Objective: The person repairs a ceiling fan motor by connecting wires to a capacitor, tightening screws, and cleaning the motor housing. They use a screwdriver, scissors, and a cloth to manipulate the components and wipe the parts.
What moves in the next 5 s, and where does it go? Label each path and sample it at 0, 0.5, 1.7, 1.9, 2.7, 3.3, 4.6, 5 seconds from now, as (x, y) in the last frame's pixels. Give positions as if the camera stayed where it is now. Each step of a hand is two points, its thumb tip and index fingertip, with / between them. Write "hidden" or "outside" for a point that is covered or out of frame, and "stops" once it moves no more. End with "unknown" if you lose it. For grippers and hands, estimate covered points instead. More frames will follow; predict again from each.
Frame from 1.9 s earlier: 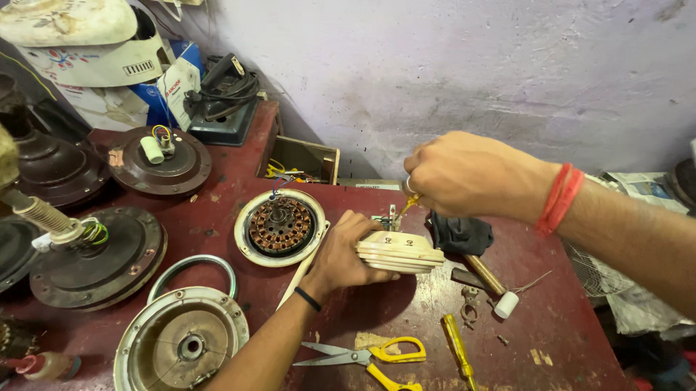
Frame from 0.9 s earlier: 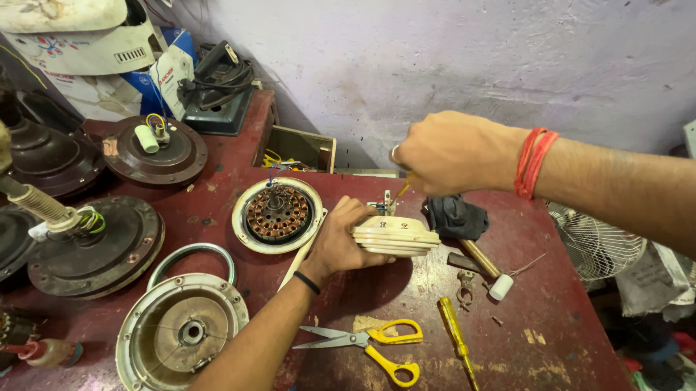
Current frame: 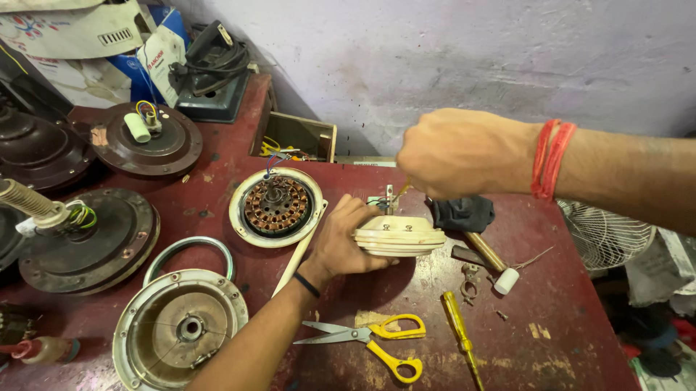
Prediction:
cream fan motor with green capacitor: (399, 235) (398, 257) (393, 256) (391, 255) (383, 257) (379, 265) (390, 253) (398, 246)
yellow screwdriver with black band: (405, 190) (459, 158) (420, 220) stops
left hand: (394, 259)/(381, 216) (382, 295)/(384, 258) (378, 254)/(380, 239) (372, 249)/(374, 237) (353, 227)/(352, 198) (348, 217)/(351, 233) (353, 220)/(350, 246) (370, 214)/(370, 193)
right hand: (430, 180)/(441, 170) (485, 174)/(487, 172) (434, 237)/(435, 231) (433, 238)/(435, 232) (415, 237)/(420, 222) (415, 244)/(424, 249) (447, 241)/(446, 252) (454, 236)/(453, 248)

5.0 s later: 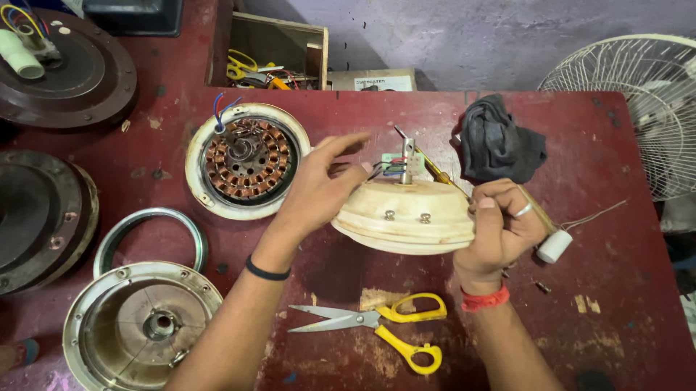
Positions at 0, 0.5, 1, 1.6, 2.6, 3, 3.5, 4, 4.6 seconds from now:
cream fan motor with green capacitor: (406, 213) (413, 216) (417, 215) (416, 214) (414, 213) (410, 212) (410, 213) (394, 233) (383, 233)
left hand: (367, 168)/(368, 137) (387, 171)/(397, 153) (396, 162)/(412, 154) (405, 159)/(412, 160) (401, 166)/(399, 162) (403, 158)/(397, 157) (393, 176)/(382, 167) (377, 150)/(395, 163) (353, 180)/(373, 178)
right hand: (487, 201)/(484, 216) (500, 200)/(491, 219) (506, 201)/(496, 218) (502, 198)/(490, 214) (499, 198)/(493, 215) (496, 198)/(491, 214) (492, 200)/(488, 215) (474, 226)/(473, 239) (434, 251)/(432, 243)

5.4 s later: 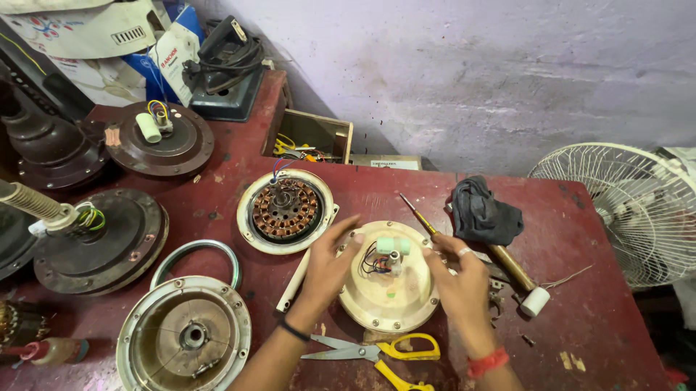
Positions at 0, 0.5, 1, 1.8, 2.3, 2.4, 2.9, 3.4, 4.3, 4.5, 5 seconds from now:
cream fan motor with green capacitor: (388, 278) (385, 282) (360, 231) (179, 174) (199, 173) (204, 173) (222, 185) (230, 190) (225, 194) stops
copper-wound stator in white housing: (285, 211) (285, 211) (285, 211) (290, 212) (296, 215) (306, 218) (329, 222) (328, 222) stops
empty bowl-shaped motor cover: (185, 336) (185, 336) (185, 336) (185, 336) (185, 336) (185, 336) (185, 336) (185, 336) (188, 344) (201, 344) (428, 288)
left hand: (363, 237)/(359, 217) (343, 257)/(344, 258) (288, 203)/(329, 195) (124, 179)/(144, 158) (156, 171)/(165, 160) (163, 170)/(171, 161) (185, 186)/(193, 185) (198, 206)/(200, 203) (151, 325)/(125, 321) (160, 326)/(152, 326) (340, 299)/(343, 273)
right hand: (428, 252)/(435, 238) (416, 262)/(427, 276) (402, 190)/(416, 199) (336, 185)/(334, 194) (340, 209)/(341, 202) (350, 214)/(351, 209) (373, 219)/(371, 215) (371, 219)/(370, 212) (228, 337)/(250, 311) (248, 329)/(257, 322) (479, 293)/(473, 281)

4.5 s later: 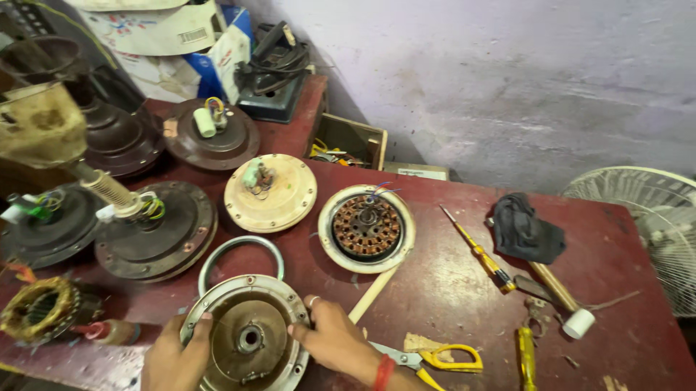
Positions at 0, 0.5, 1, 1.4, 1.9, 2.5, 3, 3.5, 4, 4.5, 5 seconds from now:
all-yellow screwdriver: (526, 361) (526, 361) (526, 361) (526, 361) (526, 361) (526, 361) (526, 361) (526, 361) (526, 361) (543, 381) (640, 308)
empty bowl-shaped motor cover: (249, 337) (467, 298) (448, 315) (443, 315) (445, 311) (446, 304) (446, 304) (449, 304) (452, 302) (449, 277) (453, 275)
yellow-handled scissors: (414, 359) (414, 359) (361, 369) outside stops
left hand: (205, 316)/(194, 316) (383, 303)/(384, 277) (342, 380)/(354, 353) (381, 321)/(375, 299) (405, 279)/(395, 264) (407, 277)/(398, 265) (404, 273)/(396, 262) (406, 275)/(393, 261) (414, 276)/(397, 264) (411, 267)/(400, 265) (413, 265)/(400, 262)
right hand: (294, 326)/(300, 320) (520, 307)/(512, 295) (495, 327)/(495, 315) (459, 328)/(463, 304) (418, 330)/(426, 324) (427, 322)/(434, 319) (429, 323)/(436, 316) (427, 328)/(443, 323) (575, 333)/(599, 342) (520, 375)/(540, 377) (611, 307)/(628, 308)

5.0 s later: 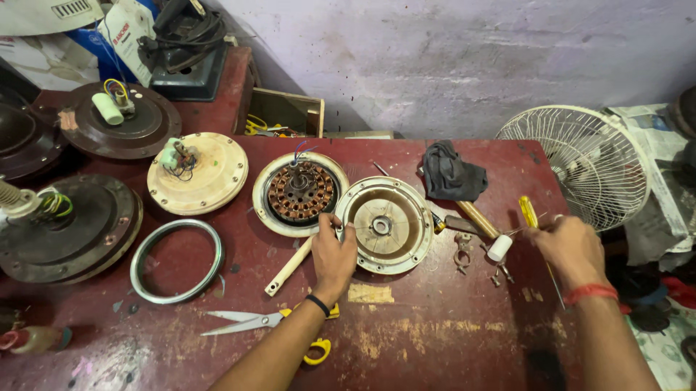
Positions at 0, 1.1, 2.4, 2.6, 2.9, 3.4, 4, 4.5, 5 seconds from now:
yellow screwdriver with black band: (435, 219) (435, 219) (278, 217) (246, 238) (270, 248) (338, 267) (219, 242) (244, 234) (238, 264)
all-yellow screwdriver: (534, 226) (525, 235) (525, 235) (525, 235) (536, 244) (553, 165) (220, 252) (251, 246) (249, 274)
empty bowl-shaped motor cover: (383, 225) (381, 219) (373, 238) stops
left hand: (349, 222)/(336, 222) (352, 224)/(331, 202) (290, 209)/(300, 208) (263, 230)/(268, 236) (273, 224)/(284, 219) (333, 211)/(362, 234) (243, 232)/(241, 242) (261, 250)/(239, 236) (265, 292)/(255, 289)
right hand: (525, 234)/(539, 233) (452, 229)/(461, 222) (316, 277)/(320, 256) (379, 238)/(380, 224) (515, 211)/(529, 194) (546, 166)/(558, 154) (336, 278)/(331, 266) (336, 269)/(334, 259) (356, 264)/(353, 254)

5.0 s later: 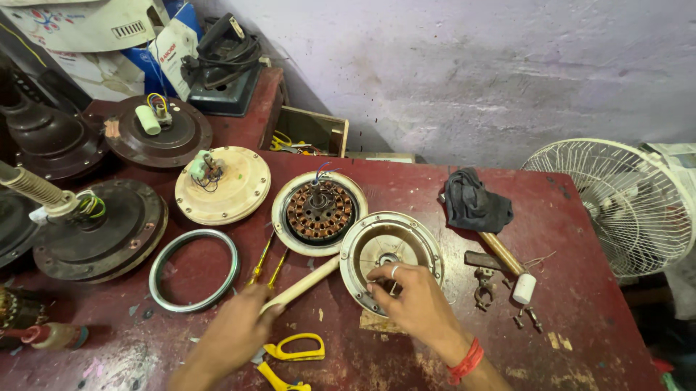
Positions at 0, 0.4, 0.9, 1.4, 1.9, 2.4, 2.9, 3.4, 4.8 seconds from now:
empty bowl-shaped motor cover: (391, 262) (391, 262) (391, 262) (400, 262) (417, 225) (410, 228) (410, 230) (403, 229) (402, 244)
cream metal pipe: (302, 285) (235, 267) (250, 263) (240, 277) stops
black cloth: (476, 203) (476, 203) (476, 203) (472, 198) (528, 169) (419, 236) (405, 210) (422, 229) (417, 239)
left hand: (280, 307)/(270, 304) (214, 310)/(212, 314) (251, 279)/(236, 268) (367, 254)/(352, 243) (387, 224)/(376, 220) (368, 222)/(367, 226) (370, 223)/(365, 211) stops
right hand: (372, 288)/(370, 277) (368, 286)/(366, 277) (395, 275)/(392, 266) (459, 231)/(475, 192) (535, 175)/(547, 176) (419, 259)/(411, 243) (411, 216)/(409, 205) (432, 232)/(428, 218) (429, 252)/(425, 238)

